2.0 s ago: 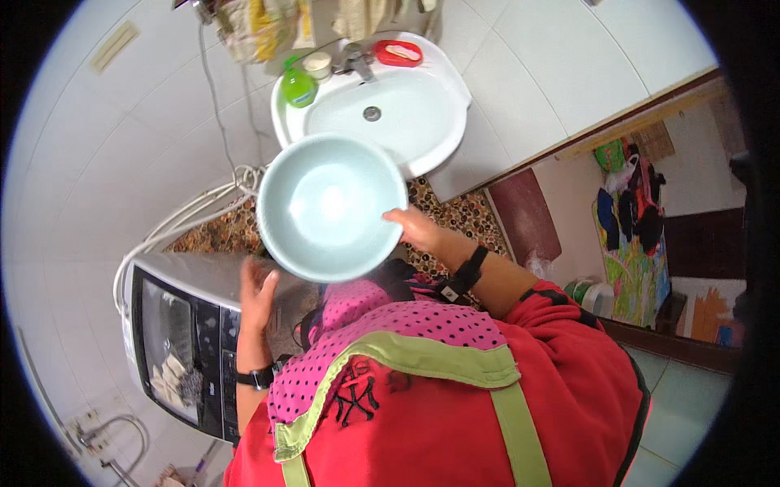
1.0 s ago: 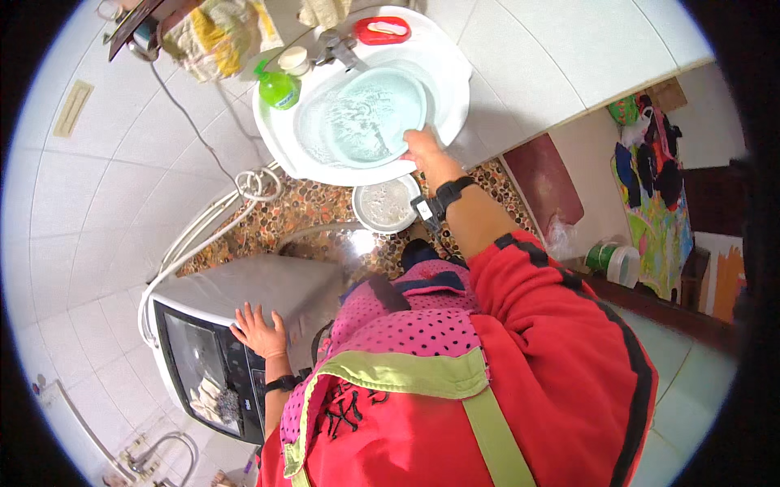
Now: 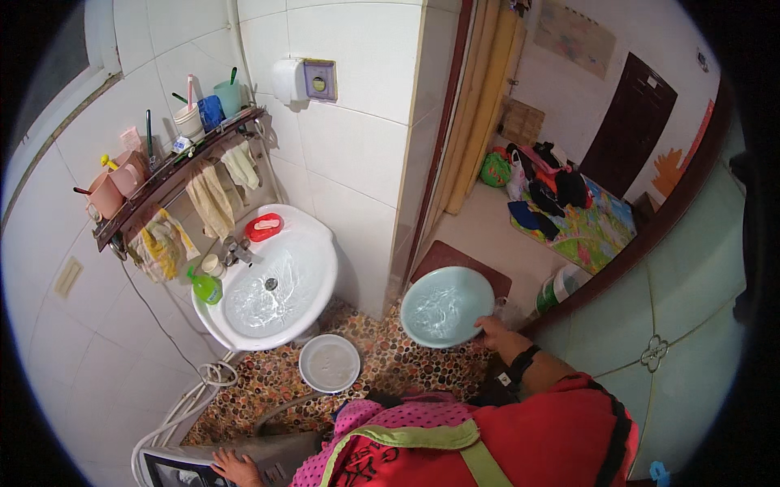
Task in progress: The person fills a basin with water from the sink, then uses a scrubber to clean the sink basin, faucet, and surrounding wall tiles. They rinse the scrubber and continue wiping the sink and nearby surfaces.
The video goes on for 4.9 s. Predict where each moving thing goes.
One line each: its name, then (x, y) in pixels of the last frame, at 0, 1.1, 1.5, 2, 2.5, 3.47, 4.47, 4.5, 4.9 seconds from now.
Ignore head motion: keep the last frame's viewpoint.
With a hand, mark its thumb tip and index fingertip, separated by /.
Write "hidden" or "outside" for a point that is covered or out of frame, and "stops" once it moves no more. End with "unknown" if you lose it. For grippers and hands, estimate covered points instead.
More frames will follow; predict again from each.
light blue plastic basin: (447, 307) (513, 148) (500, 292) (442, 370) (388, 257) (413, 352) (392, 305) (393, 313) (369, 381)
right hand: (473, 324)/(475, 318) (543, 164)/(541, 167) (521, 312)/(518, 311) (462, 379)/(463, 378) (423, 272)/(415, 276) (437, 347)/(440, 349) (420, 316)/(419, 313) (421, 326)/(420, 323) (400, 383)/(403, 380)

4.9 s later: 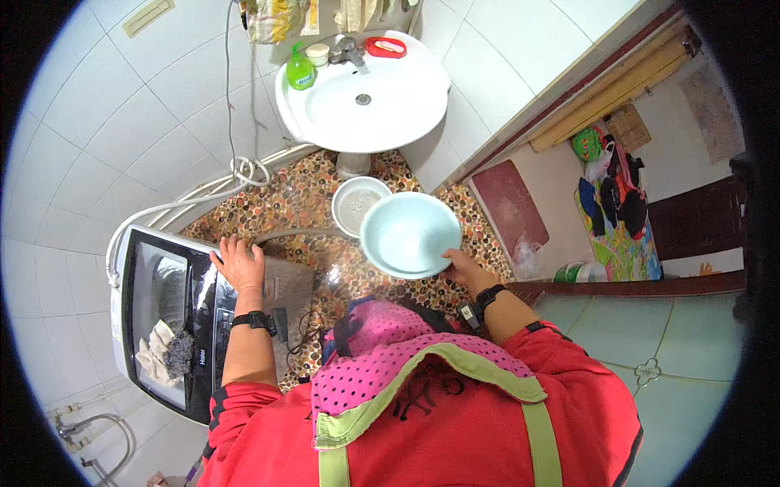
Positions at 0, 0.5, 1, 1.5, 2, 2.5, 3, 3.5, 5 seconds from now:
light blue plastic basin: (411, 235) (383, 168) (425, 88) (377, 107) (374, 111) (382, 121) (357, 106) (345, 115) (159, 243)
left hand: (251, 246)/(244, 242) (254, 249)/(246, 243) (256, 258)/(249, 254) (253, 266)/(247, 263) (252, 268)/(245, 264) (253, 254)/(241, 247) (314, 132)/(308, 137) (325, 166)/(315, 156) (186, 282)/(179, 289)
right hand: (442, 251)/(440, 252) (422, 183)/(415, 183) (444, 100)/(456, 99) (398, 116)/(405, 116) (401, 128)/(402, 132) (413, 140)/(410, 142) (391, 127)/(383, 131) (382, 114)/(376, 120) (418, 141)/(413, 138)

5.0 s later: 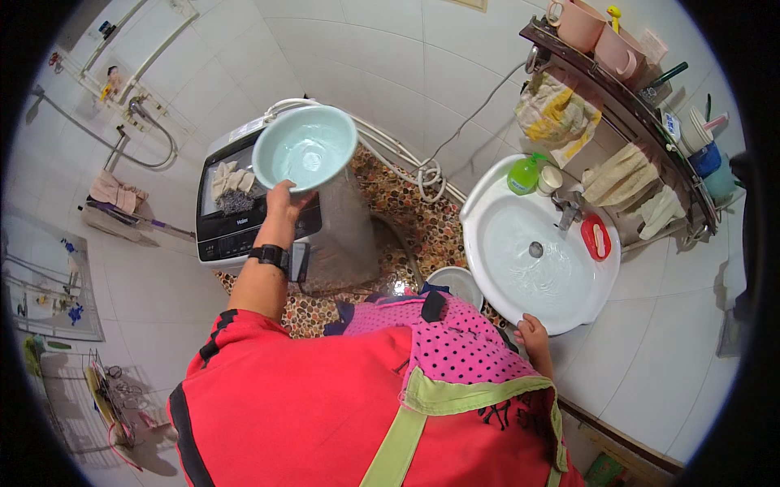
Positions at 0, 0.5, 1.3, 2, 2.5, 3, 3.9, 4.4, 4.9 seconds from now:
light blue plastic basin: (305, 149) (277, 138) (279, 134) (279, 134) (279, 134) (279, 134) (279, 134) (279, 134) hidden
gray steel wool scrubber: (234, 201) (234, 201) (238, 201) (304, 200) (462, 233) (555, 271) (521, 283) (526, 294) (528, 293)
left hand: (293, 183)/(289, 177) (274, 166)/(269, 164) (236, 203)/(220, 198) (287, 211)/(282, 207) (439, 241)/(444, 236) (373, 256)/(373, 258) (393, 233)/(394, 227) (552, 198)/(581, 196) (631, 211)/(648, 224)
right hand: (520, 323)/(523, 315) (509, 326)/(513, 319) (501, 314)/(504, 307) (482, 281)/(484, 269) (468, 246)/(472, 230) (545, 282)/(557, 271) (517, 285)/(516, 287) (523, 302)/(523, 297) (520, 302)/(519, 294)

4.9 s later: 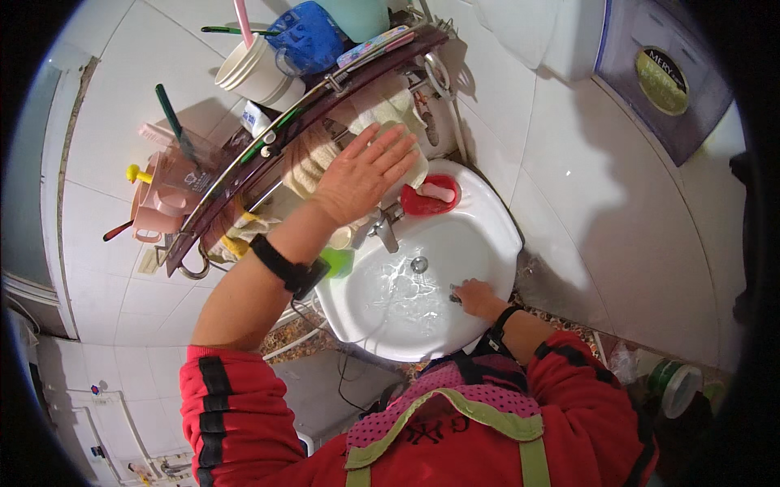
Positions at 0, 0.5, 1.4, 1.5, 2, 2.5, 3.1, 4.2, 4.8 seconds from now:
gray steel wool scrubber: (456, 296) (454, 297) (458, 293) (457, 292) (459, 292) (459, 293) (458, 292) (464, 258) (396, 117)
bunch of cream and yellow towels: (335, 170) (332, 168) (320, 192) (309, 202) (260, 248) (244, 234) (244, 255) (252, 263) (252, 265)
left hand: (385, 179)/(411, 154) (375, 144)/(383, 123) (331, 179)/(335, 161) (295, 204)/(301, 184) (235, 244)/(242, 230) (299, 231)/(315, 214) (255, 262)/(251, 241) (233, 271)/(236, 255) (233, 272)/(236, 255)
right hand: (466, 300)/(460, 293) (463, 301)/(458, 296) (469, 298)/(460, 291) (469, 297)/(460, 290) (471, 297)/(462, 292) (471, 297)/(462, 291) (469, 297)/(461, 292) (466, 260)/(466, 242) (372, 132)/(402, 108)

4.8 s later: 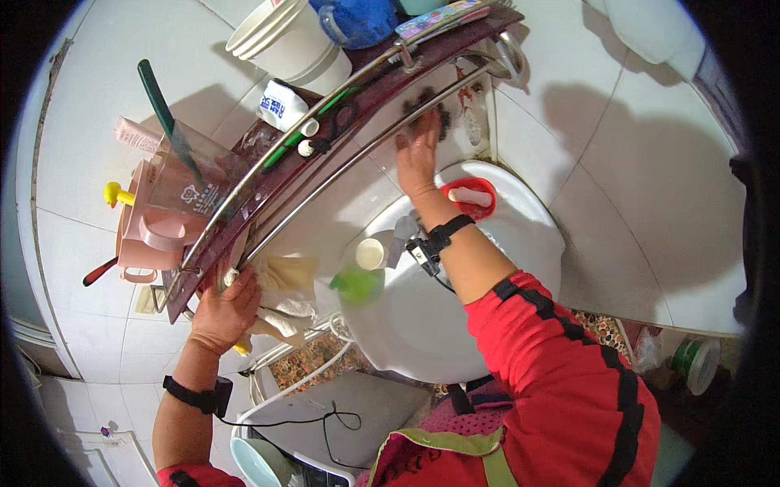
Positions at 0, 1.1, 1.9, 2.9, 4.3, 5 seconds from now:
gray steel wool scrubber: (425, 116) (469, 119) hidden (479, 133) (499, 251) (487, 278)
red soap dish with soap: (469, 198) (469, 198) (469, 198) (469, 198) (469, 198) (494, 271)
left hand: (249, 309)/(251, 288) (250, 311)/(252, 292) (249, 320)/(252, 291) (247, 326)/(250, 295) (252, 315)/(252, 286) (248, 314)/(251, 283)
right hand: (399, 133)/(432, 105) (458, 129)/(469, 122) (452, 123)/(464, 113) (474, 133)/(478, 133) (508, 254)/(506, 236) (496, 271)/(484, 264)

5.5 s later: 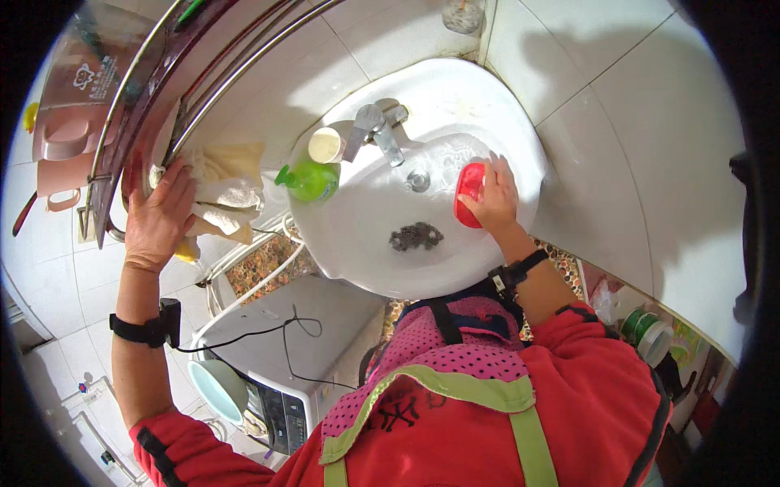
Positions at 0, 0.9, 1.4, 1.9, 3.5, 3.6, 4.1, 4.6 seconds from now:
bunch of cream and yellow towels: (213, 195) (212, 200) (219, 201) (223, 195) (227, 187) (228, 186) (262, 173) (257, 163)
red soap dish with soap: (474, 195) (447, 212) (428, 241) (404, 240) (380, 203) (374, 205) (412, 199) (409, 230)
left hand: (186, 219)/(187, 182) (196, 203)/(199, 171) (198, 201)/(197, 172) (200, 197)/(198, 169) (205, 190)/(202, 163) (205, 185)/(202, 161) (209, 148)/(205, 137) (216, 138)/(215, 123)
right hand: (464, 198)/(484, 163) (461, 217)/(446, 205) (446, 225)/(447, 199) (422, 226)/(422, 215) (398, 217)/(395, 213) (393, 224)/(387, 217) (437, 178)/(424, 177) (419, 220)/(415, 217)

